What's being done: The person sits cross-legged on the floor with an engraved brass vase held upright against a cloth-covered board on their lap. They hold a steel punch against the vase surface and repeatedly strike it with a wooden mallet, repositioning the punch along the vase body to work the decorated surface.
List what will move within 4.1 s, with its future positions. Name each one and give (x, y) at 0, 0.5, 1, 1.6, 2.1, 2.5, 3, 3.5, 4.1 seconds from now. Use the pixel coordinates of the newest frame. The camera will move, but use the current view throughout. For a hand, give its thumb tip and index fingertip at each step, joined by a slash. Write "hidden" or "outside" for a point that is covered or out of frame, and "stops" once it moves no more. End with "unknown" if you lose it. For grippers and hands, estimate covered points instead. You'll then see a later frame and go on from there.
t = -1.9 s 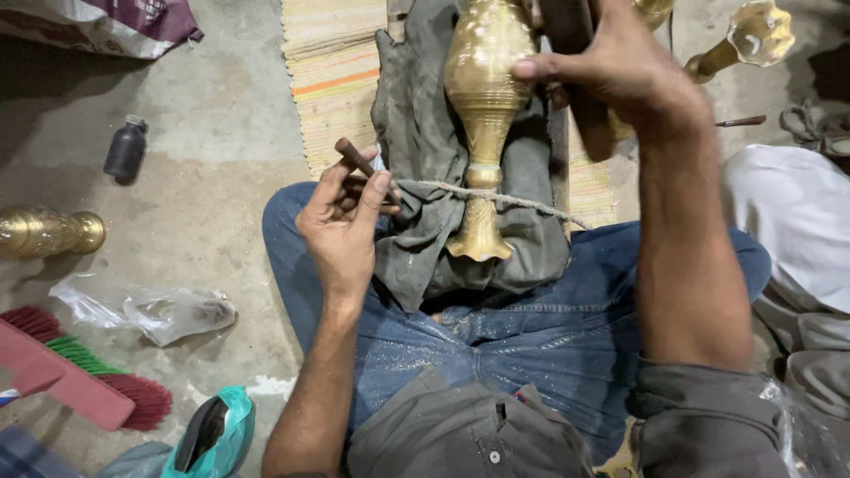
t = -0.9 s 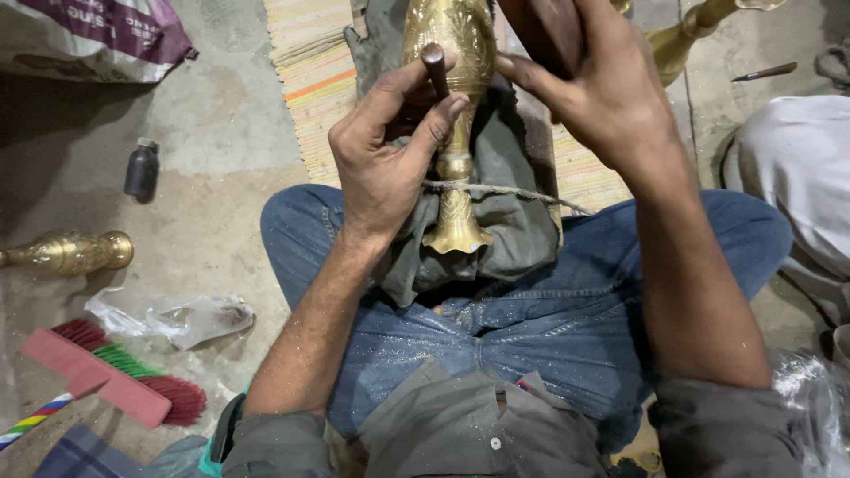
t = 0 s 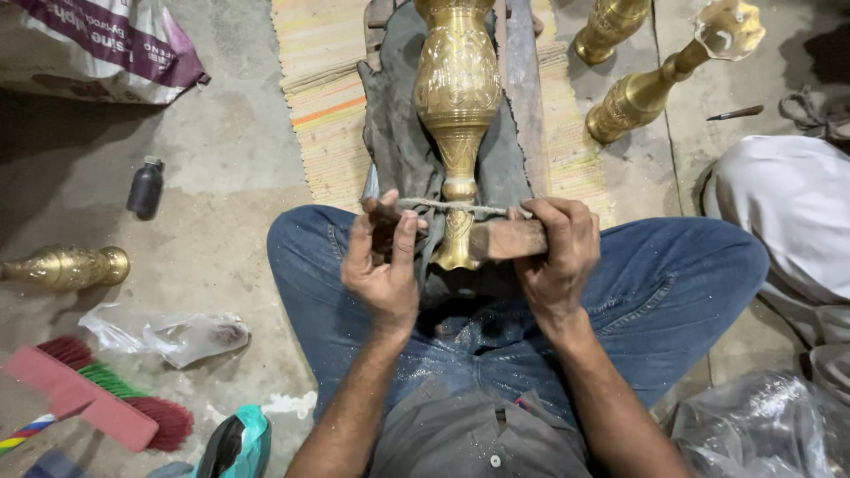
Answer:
dark steel punch: (382, 216) (407, 171) (409, 140) (412, 113) (404, 91) (408, 80) (430, 87) stops
wooden mallet bar: (515, 239) (515, 176) (510, 144) (530, 131) (523, 119) (526, 98) (538, 98) (574, 226) (713, 129)
grey twisted rope: (465, 207) (465, 207) (465, 207) (465, 207) (465, 207) (465, 207) (465, 207) (520, 129) (541, 127)
left hand: (406, 215)/(391, 194) (425, 164)/(406, 143) (428, 136)/(409, 113) (427, 113)/(412, 92) (420, 85)/(405, 74) (424, 72)/(414, 61) (441, 84)/(427, 72) stops
right hand: (513, 219)/(532, 198) (511, 168)/(533, 151) (507, 142)/(533, 119) (522, 115)/(549, 99) (513, 107)/(542, 86) (515, 92)/(546, 61) (520, 89)/(551, 60) (564, 242)/(585, 210) (722, 127)/(729, 117)

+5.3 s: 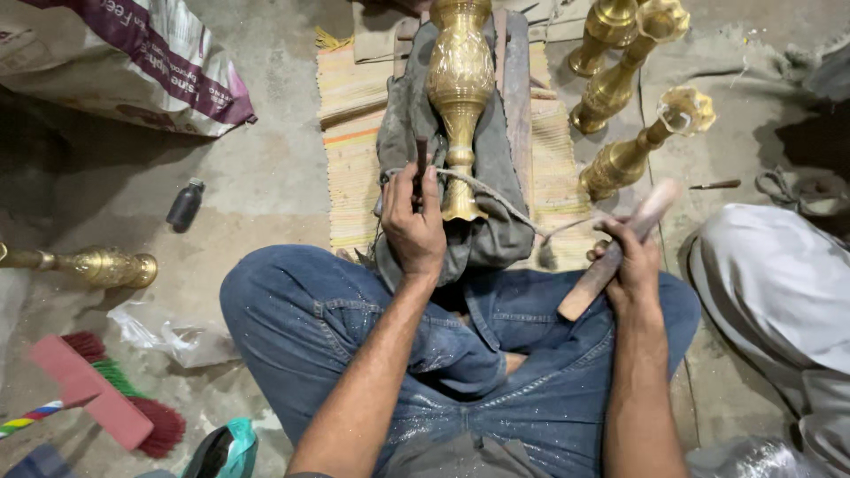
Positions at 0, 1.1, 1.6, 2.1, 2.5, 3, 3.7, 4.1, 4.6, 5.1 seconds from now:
dark steel punch: (421, 162) (364, 141) (373, 154) (363, 186) (316, 164) (400, 197) (424, 229) (437, 235) (431, 228) (432, 228)
wooden mallet bar: (618, 251) (555, 160) (558, 172) (543, 207) (584, 211) (587, 270) (542, 393) stops
cloth-covered wooden board: (460, 130) (460, 130) (459, 154) (446, 201) (444, 191) stops
grey twisted rope: (518, 215) (456, 259) (456, 259) (456, 259) (456, 259) (456, 259) (490, 267) (539, 239) (502, 251) (494, 251)
left hand: (430, 164)/(420, 156) (372, 134)/(387, 135) (379, 144)/(397, 137) (369, 176)/(386, 175) (332, 166)/(329, 165) (415, 216)/(411, 197) (431, 246)/(427, 226) (442, 248)/(434, 231) (435, 239)/(429, 224) (437, 240)/(430, 224)
right hand: (610, 206)/(616, 201) (531, 163)/(539, 155) (530, 193)/(535, 163) (512, 226)/(522, 198) (562, 211)/(571, 200) (569, 304)/(587, 286) (546, 300)/(544, 276) (650, 217)/(646, 223) (582, 285)/(580, 290) (583, 284)/(582, 290)

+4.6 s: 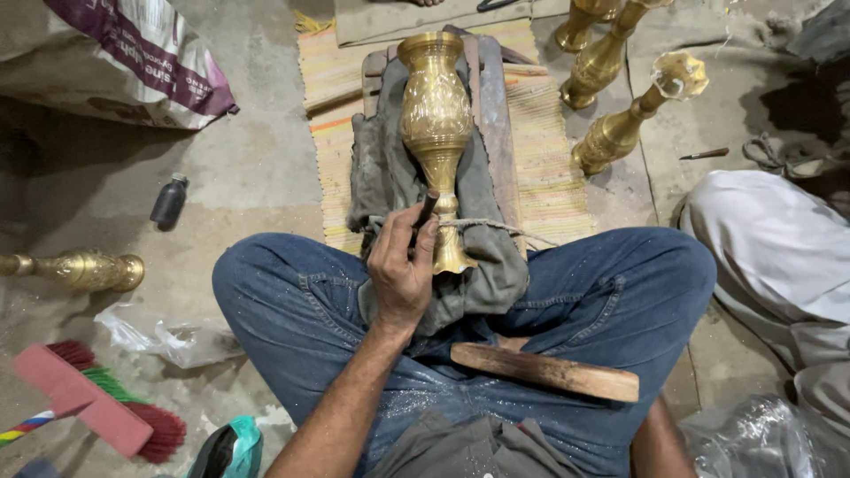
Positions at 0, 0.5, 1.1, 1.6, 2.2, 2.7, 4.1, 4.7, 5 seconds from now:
dark steel punch: (426, 211) (427, 211) (429, 217) (420, 221) (383, 163) (450, 150) (456, 139) stops
wooden mallet bar: (545, 372) (545, 372) (545, 372) (545, 372) (548, 357) (562, 220) (556, 89) (554, 106) (551, 87)
grey twisted rope: (502, 227) (495, 226) (495, 230) (483, 230) stops
left hand: (432, 222)/(424, 208) (433, 223)/(425, 208) (434, 229)/(427, 214) (429, 235)/(423, 220) (407, 184)/(404, 166) (458, 177)/(448, 137) (458, 171)/(452, 136) (460, 171)/(452, 138) (465, 173)/(460, 136)
right hand: (576, 262)/(575, 268) (578, 261)/(576, 267) (592, 269)/(592, 273) (690, 302)/(690, 306) (513, 385)/(509, 344) (555, 281)/(570, 225) (552, 118)/(566, 94) (552, 120)/(570, 95) (560, 104)/(578, 82)

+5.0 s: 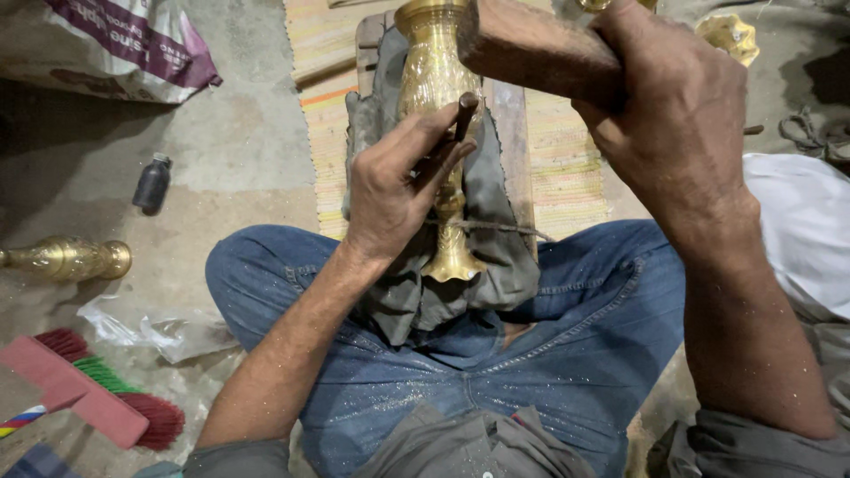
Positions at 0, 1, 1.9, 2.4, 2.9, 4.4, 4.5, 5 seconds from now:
dark steel punch: (465, 117) (462, 120) (461, 120) (455, 125) (457, 129) (453, 125) (451, 125) (453, 136)
wooden mallet bar: (578, 64) (569, 78) (579, 84) (574, 83) (598, 83) (559, 67) (558, 59) (569, 83)
left hand: (470, 154)/(466, 113) (467, 155)/(458, 116) (462, 154)/(452, 118) (456, 157)/(449, 123) (461, 151)/(451, 113) (459, 158)/(447, 112) (460, 157)/(447, 112) (458, 158)/(450, 122)
right hand: (580, 76)/(604, 50) (566, 101)/(588, 64) (566, 99)/(591, 66) (571, 96)/(585, 58) (575, 77)/(587, 47) (556, 90)/(574, 41) (553, 88)/(569, 35) (560, 84)/(570, 49)

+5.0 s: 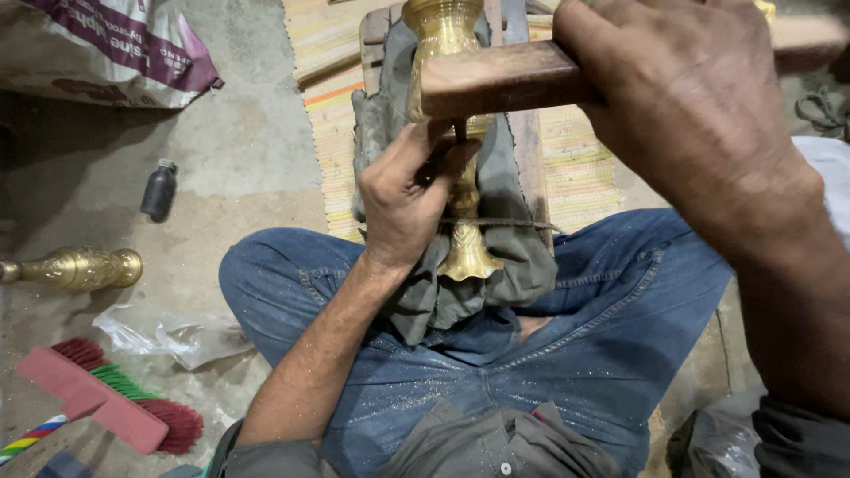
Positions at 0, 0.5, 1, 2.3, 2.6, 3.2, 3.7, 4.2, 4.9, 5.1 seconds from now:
dark steel punch: (461, 130) (460, 119) (460, 113) (461, 121) (461, 131) (458, 118) (460, 132) (461, 133) (460, 121) (461, 136)
wooden mallet bar: (584, 72) (563, 53) hidden (564, 61) (584, 63) (560, 57) (576, 66) (571, 64) (567, 59) (568, 68)

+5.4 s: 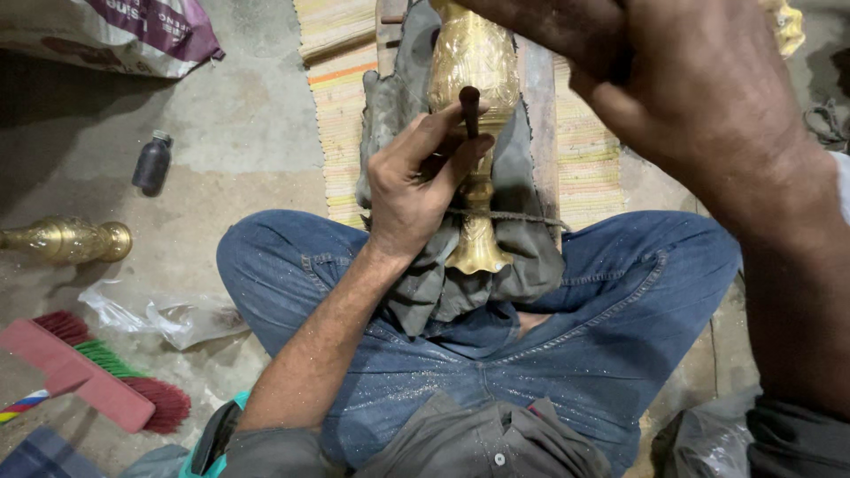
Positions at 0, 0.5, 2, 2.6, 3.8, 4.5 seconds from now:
dark steel punch: (470, 113) (470, 125) (497, 110) (509, 111) (505, 118) (509, 108)
wooden mallet bar: (564, 24) (597, 58) (588, 110) (618, 101) (595, 100) (619, 83)
left hand: (477, 151)/(468, 110) (470, 146)/(461, 111) (492, 150)/(496, 98) (498, 150)/(501, 102) stops
right hand: (593, 61)/(611, 32) (568, 61)/(583, 26) (587, 146)/(608, 116) (616, 137)/(636, 98) (619, 127)/(646, 98) (635, 120)/(651, 101)

